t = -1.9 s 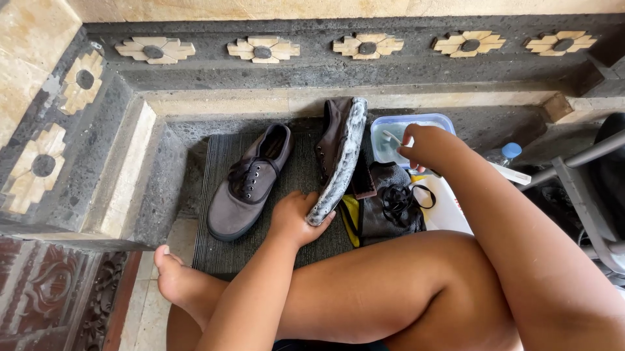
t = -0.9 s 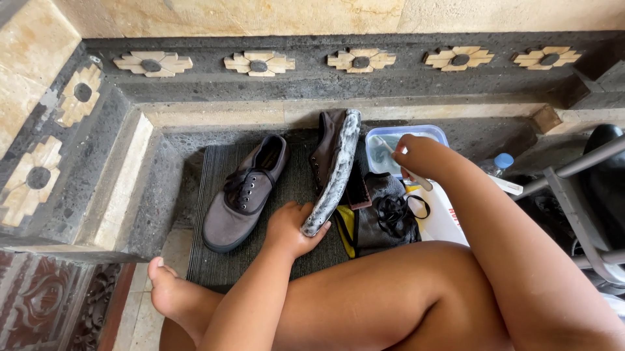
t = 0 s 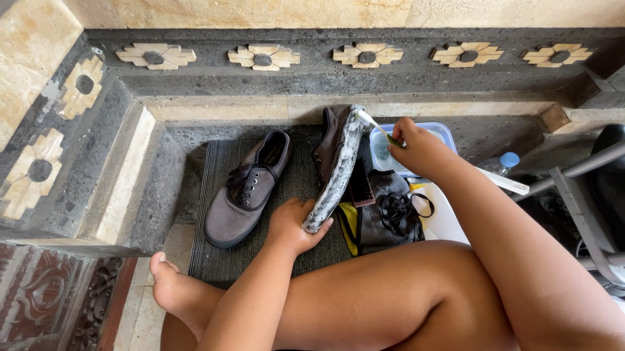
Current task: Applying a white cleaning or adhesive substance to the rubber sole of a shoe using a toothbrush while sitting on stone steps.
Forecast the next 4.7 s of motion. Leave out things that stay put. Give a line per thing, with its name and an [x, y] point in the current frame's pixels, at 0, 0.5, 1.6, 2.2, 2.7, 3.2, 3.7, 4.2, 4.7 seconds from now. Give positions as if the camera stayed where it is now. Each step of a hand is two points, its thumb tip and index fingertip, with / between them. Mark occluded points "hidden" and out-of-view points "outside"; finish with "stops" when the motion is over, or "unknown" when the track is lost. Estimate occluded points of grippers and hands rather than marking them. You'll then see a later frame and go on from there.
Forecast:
white and green toothbrush: [394, 140] [395, 145] [394, 141] [393, 148] [395, 136] [391, 153] [394, 150] [396, 138] [392, 146]
right hand: [393, 149]/[399, 141] [394, 154]/[397, 145] [391, 142]/[397, 146] [393, 153]/[395, 154] [391, 141]/[396, 145] [389, 156]/[393, 158] [396, 156]/[398, 157] [390, 141]/[397, 145] [388, 148]/[394, 151]

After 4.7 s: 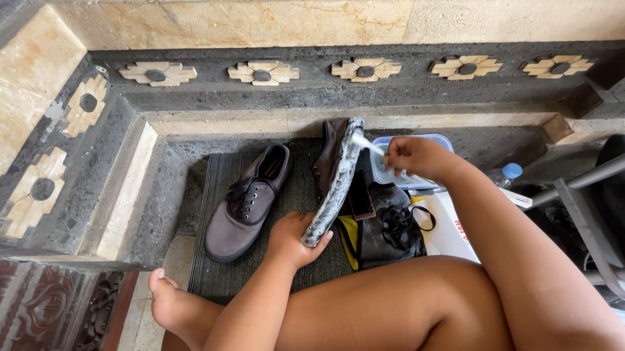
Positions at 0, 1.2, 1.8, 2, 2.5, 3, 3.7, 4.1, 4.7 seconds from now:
white and green toothbrush: [391, 159] [389, 170] [413, 167] [402, 167] [407, 162] [411, 168] [415, 156] [436, 159] [458, 157]
right hand: [387, 161]/[393, 163] [384, 173]/[392, 173] [410, 167]/[414, 172] [401, 167]/[405, 169] [403, 165]/[408, 169] [404, 167]/[408, 171] [409, 154]/[415, 157] [431, 153]/[438, 159] [449, 150]/[459, 155]

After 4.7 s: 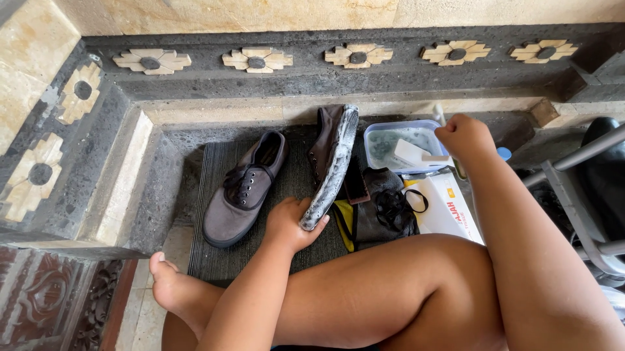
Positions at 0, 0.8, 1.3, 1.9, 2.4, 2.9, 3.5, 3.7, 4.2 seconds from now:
white and green toothbrush: [449, 141] [439, 134] [428, 127] [404, 124] [384, 137] [385, 127] [384, 133] [380, 130] [384, 125]
right hand: [441, 134]/[451, 139] [431, 130]/[439, 136] [420, 133]/[431, 132] [401, 136]/[404, 117] [380, 135]/[376, 142] [380, 128]/[379, 129] [377, 133]/[374, 135] [372, 130]/[371, 132] [383, 125]/[377, 126]

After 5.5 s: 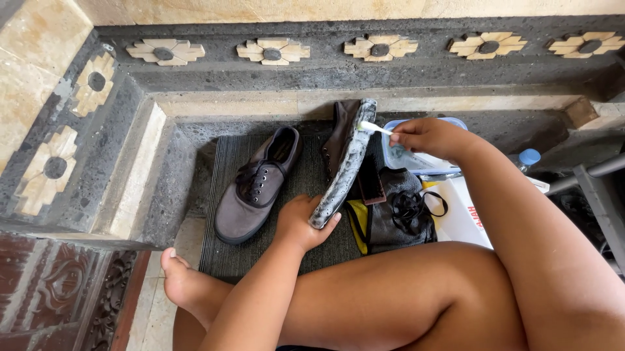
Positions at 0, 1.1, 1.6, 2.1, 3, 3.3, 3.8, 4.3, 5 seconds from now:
white and green toothbrush: [400, 137] [398, 137] [407, 126] [399, 139] [406, 134] [402, 129] [431, 145] [416, 155] [421, 145]
right hand: [396, 137]/[391, 139] [399, 133]/[393, 148] [406, 123]/[400, 136] [397, 135]/[388, 146] [405, 129]/[402, 144] [402, 126]/[396, 142] [426, 153]/[434, 151] [415, 162]/[424, 163] [417, 148]/[421, 144]

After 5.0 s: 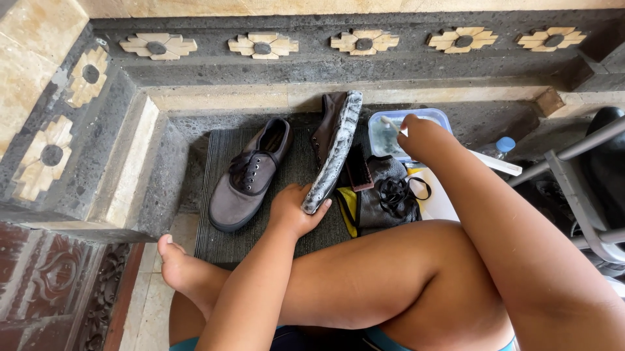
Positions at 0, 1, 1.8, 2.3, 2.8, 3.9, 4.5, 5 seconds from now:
white and green toothbrush: [406, 135] [434, 113] [435, 126] [441, 118] [431, 119] [433, 121] [435, 121] [441, 111]
right hand: [402, 137]/[406, 133] [432, 118]/[432, 112] [436, 125]/[436, 119] [452, 104]/[434, 106] [438, 117]/[438, 99] [437, 107]/[438, 93] [449, 97]/[437, 90] [447, 92]/[437, 87]

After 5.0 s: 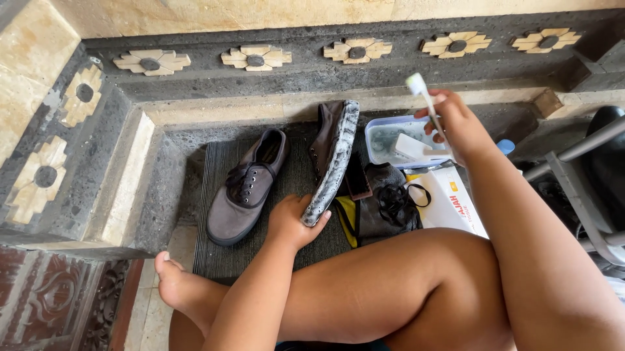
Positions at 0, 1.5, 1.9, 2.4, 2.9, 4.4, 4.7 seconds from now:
white and green toothbrush: [435, 117] [444, 113] [429, 135] [439, 115] [435, 118] [433, 136] [460, 147]
right hand: [440, 98]/[431, 93] [434, 122]/[440, 102] [425, 142]/[424, 140] [436, 118]/[436, 107] [430, 121]/[429, 109] [423, 140]/[430, 152] [453, 155]/[465, 143]

